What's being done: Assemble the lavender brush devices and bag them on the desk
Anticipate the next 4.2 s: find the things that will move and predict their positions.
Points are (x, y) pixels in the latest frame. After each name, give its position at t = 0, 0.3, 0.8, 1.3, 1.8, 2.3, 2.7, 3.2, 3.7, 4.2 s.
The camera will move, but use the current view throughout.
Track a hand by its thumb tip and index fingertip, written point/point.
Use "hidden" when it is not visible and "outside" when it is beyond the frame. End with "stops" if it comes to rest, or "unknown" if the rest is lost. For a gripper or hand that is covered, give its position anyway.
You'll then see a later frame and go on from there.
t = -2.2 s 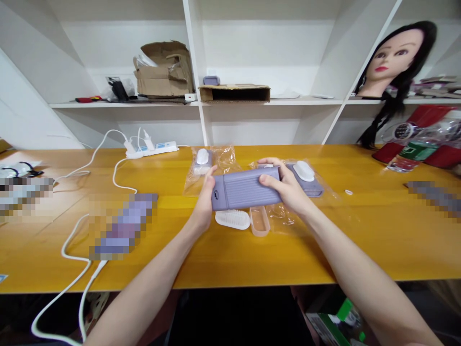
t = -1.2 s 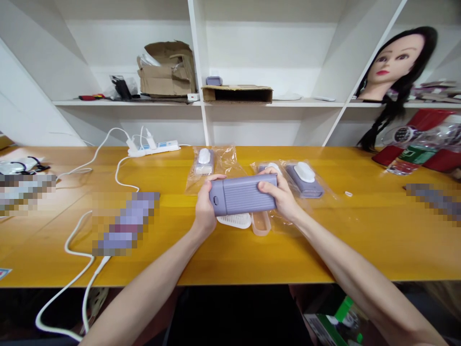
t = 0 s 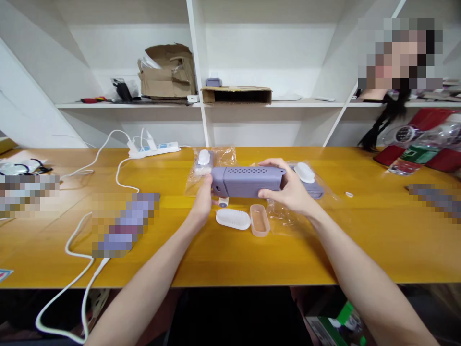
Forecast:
lavender brush device body: (246, 182) (242, 195) (238, 207) (242, 202) (254, 187) (255, 191) (256, 190) (243, 200) (246, 200) (245, 196)
left hand: (206, 170)/(222, 176) (203, 169)/(222, 175) (200, 174)/(227, 188) (200, 171)/(225, 180) (232, 196)/(232, 185) (228, 203)/(232, 184) (224, 185)/(231, 180) (203, 181)/(223, 187) (211, 185)/(225, 190) (207, 171)/(228, 174)
right hand: (258, 192)/(261, 167) (256, 195)/(256, 177) (248, 203)/(252, 187) (253, 192)/(254, 181) (267, 180)/(268, 170) (268, 185)/(268, 173) (268, 180)/(269, 171) (254, 190)/(258, 181) (254, 192)/(259, 183) (258, 184)/(261, 177)

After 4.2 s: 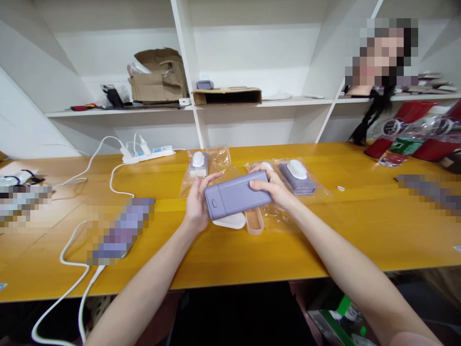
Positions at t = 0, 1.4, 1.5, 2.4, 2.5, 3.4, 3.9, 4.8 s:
lavender brush device body: (238, 195) (235, 197) (238, 189) (196, 171) (190, 172) (217, 186) (223, 197) (224, 202)
white oval brush attachment: (230, 221) (230, 221) (230, 221) (230, 221) (224, 219) (222, 196) (224, 196) (218, 197)
left hand: (198, 173)/(221, 175) (197, 171)/(221, 180) (197, 171)/(221, 180) (198, 173)/(196, 170) (187, 167)/(189, 167) (211, 180)/(217, 172) (218, 186)/(224, 181) (221, 192)/(223, 182)
right hand: (249, 183)/(252, 176) (246, 188)/(248, 177) (248, 191)/(250, 173) (231, 210)/(227, 201) (226, 222)/(226, 207) (228, 203)/(229, 182) (229, 199)/(235, 175) (236, 193)/(234, 171)

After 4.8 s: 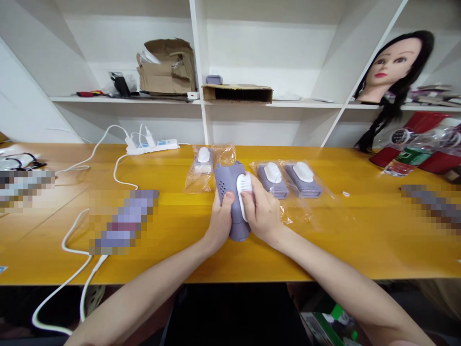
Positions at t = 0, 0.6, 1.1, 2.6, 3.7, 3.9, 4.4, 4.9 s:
lavender brush device body: (232, 200) (236, 204) (201, 178) (227, 197) (235, 206) (234, 206) (229, 213) (229, 214)
white oval brush attachment: (244, 195) (249, 192) (201, 162) (223, 191) (237, 209) (236, 207) (232, 210) (233, 211)
small white roller: (226, 198) (226, 198) (226, 198) (247, 167) (254, 178) (252, 177) (255, 189) (256, 192)
left hand: (230, 189)/(231, 180) (234, 191)/(235, 181) (181, 162)/(207, 158) (220, 180)/(224, 176) (234, 195)/(238, 184) (230, 194)/(235, 185) (233, 191)/(224, 203) (232, 191)/(222, 202)
right hand: (246, 192)/(245, 169) (247, 185)/(244, 173) (246, 178)/(244, 174) (253, 175)/(244, 157) (257, 184)/(246, 171) (250, 180)/(244, 171) (248, 189)/(253, 184) (249, 192)/(252, 185)

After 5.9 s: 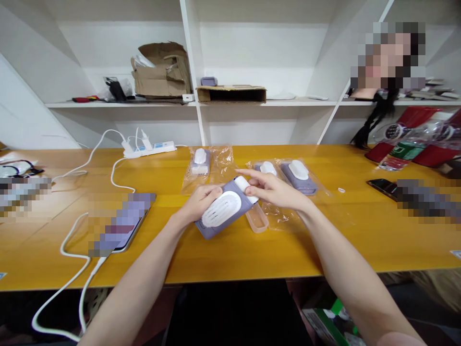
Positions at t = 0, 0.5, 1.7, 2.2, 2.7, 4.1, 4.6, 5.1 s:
lavender brush device body: (224, 210) (219, 200) (224, 200) (224, 200) (223, 200) (222, 202) (199, 181) (204, 184)
white oval brush attachment: (221, 209) (219, 195) (224, 199) (224, 198) (223, 197) (222, 199) (188, 174) (196, 176)
translucent pink cap: (256, 218) (256, 216) (239, 171) (239, 170) (237, 168) (232, 173) (196, 150) (207, 154)
small white roller: (246, 188) (234, 173) (238, 172) (237, 174) (235, 172) (233, 173) hidden hidden
clear plastic bag: (278, 216) (278, 216) (278, 216) (278, 216) (278, 216) (278, 216) (241, 184) (235, 181)
left hand: (223, 189)/(224, 200) (216, 179)/(213, 191) (220, 183)/(216, 194) (219, 181)/(213, 194) (217, 182)/(212, 193) (217, 182)/(211, 195) (189, 167)/(194, 173) (197, 171)/(204, 171)
right hand: (244, 190)/(234, 173) (247, 197)/(254, 195) (242, 173)/(239, 166) (248, 168)/(243, 163) (244, 172)/(242, 163) (240, 178)/(234, 170) (242, 190)/(238, 190) (238, 196)/(232, 181)

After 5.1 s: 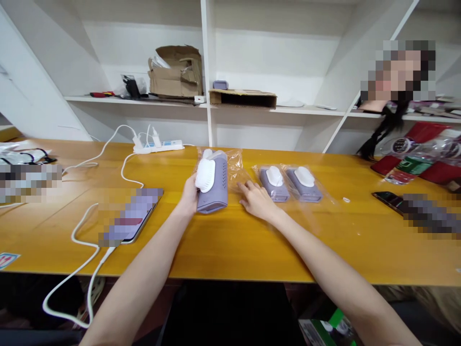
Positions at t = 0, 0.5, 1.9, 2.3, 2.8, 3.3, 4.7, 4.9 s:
lavender brush device body: (212, 184) (228, 199) (227, 203) (228, 205) (233, 195) (240, 196) (237, 183) (236, 184)
white oval brush attachment: (205, 175) (230, 186) (233, 192) (235, 197) (236, 186) (242, 187) (237, 172) (234, 173)
translucent pink cap: (218, 155) (253, 175) hidden hidden (248, 174) (251, 169) hidden hidden
clear plastic bag: (243, 183) (245, 163) (255, 163) (253, 159) (255, 155) (260, 157) (238, 171) (236, 178)
left hand: (207, 170)/(214, 171) (223, 188)/(230, 184) (228, 191)/(227, 193) (230, 192)/(230, 195) (231, 186)/(232, 187) (237, 186)/(233, 185) (235, 195)/(230, 180) (234, 195)/(231, 186)
right hand: (244, 198)/(238, 183) (250, 188)/(246, 190) (251, 184)/(247, 184) (247, 184)/(246, 189) (258, 172)/(264, 164) (253, 172)/(251, 173) (237, 191)/(234, 193) (235, 194)/(232, 196)

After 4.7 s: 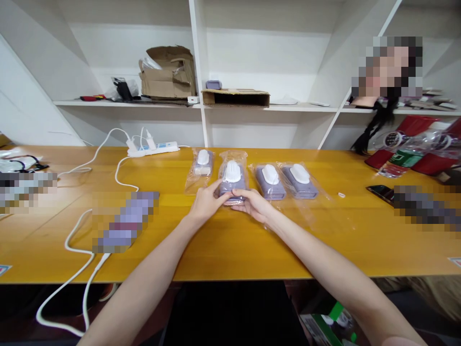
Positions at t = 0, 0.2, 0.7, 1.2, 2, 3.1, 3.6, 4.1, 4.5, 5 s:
lavender brush device body: (232, 183) (230, 183) (232, 183) (230, 181) (233, 181) (232, 176) (232, 176) (232, 176) (232, 176) (236, 172)
white oval brush attachment: (232, 172) (228, 173) (230, 173) (231, 174) (232, 172) (233, 171) (233, 171) (233, 171) (233, 171) (237, 163)
clear plastic bag: (233, 171) (230, 178) (231, 181) (230, 183) (231, 190) (232, 180) (232, 180) (232, 180) (232, 180) (235, 178)
left hand: (230, 194)/(226, 180) (230, 195)/(226, 186) (223, 193)/(224, 185) (229, 200)/(234, 193) (219, 183)/(215, 169) (230, 202)/(238, 188) (232, 197)/(236, 189) (231, 197)/(235, 195) (231, 196)/(236, 195) (203, 180)/(196, 164)
right hand: (232, 191)/(229, 193) (230, 194)/(228, 196) (231, 201)/(239, 188) (236, 194)/(238, 178) (248, 208)/(235, 183) (250, 234)/(230, 204) (240, 209)/(232, 207) (239, 198)/(231, 192) (240, 199)/(231, 192) (244, 191)/(238, 180)

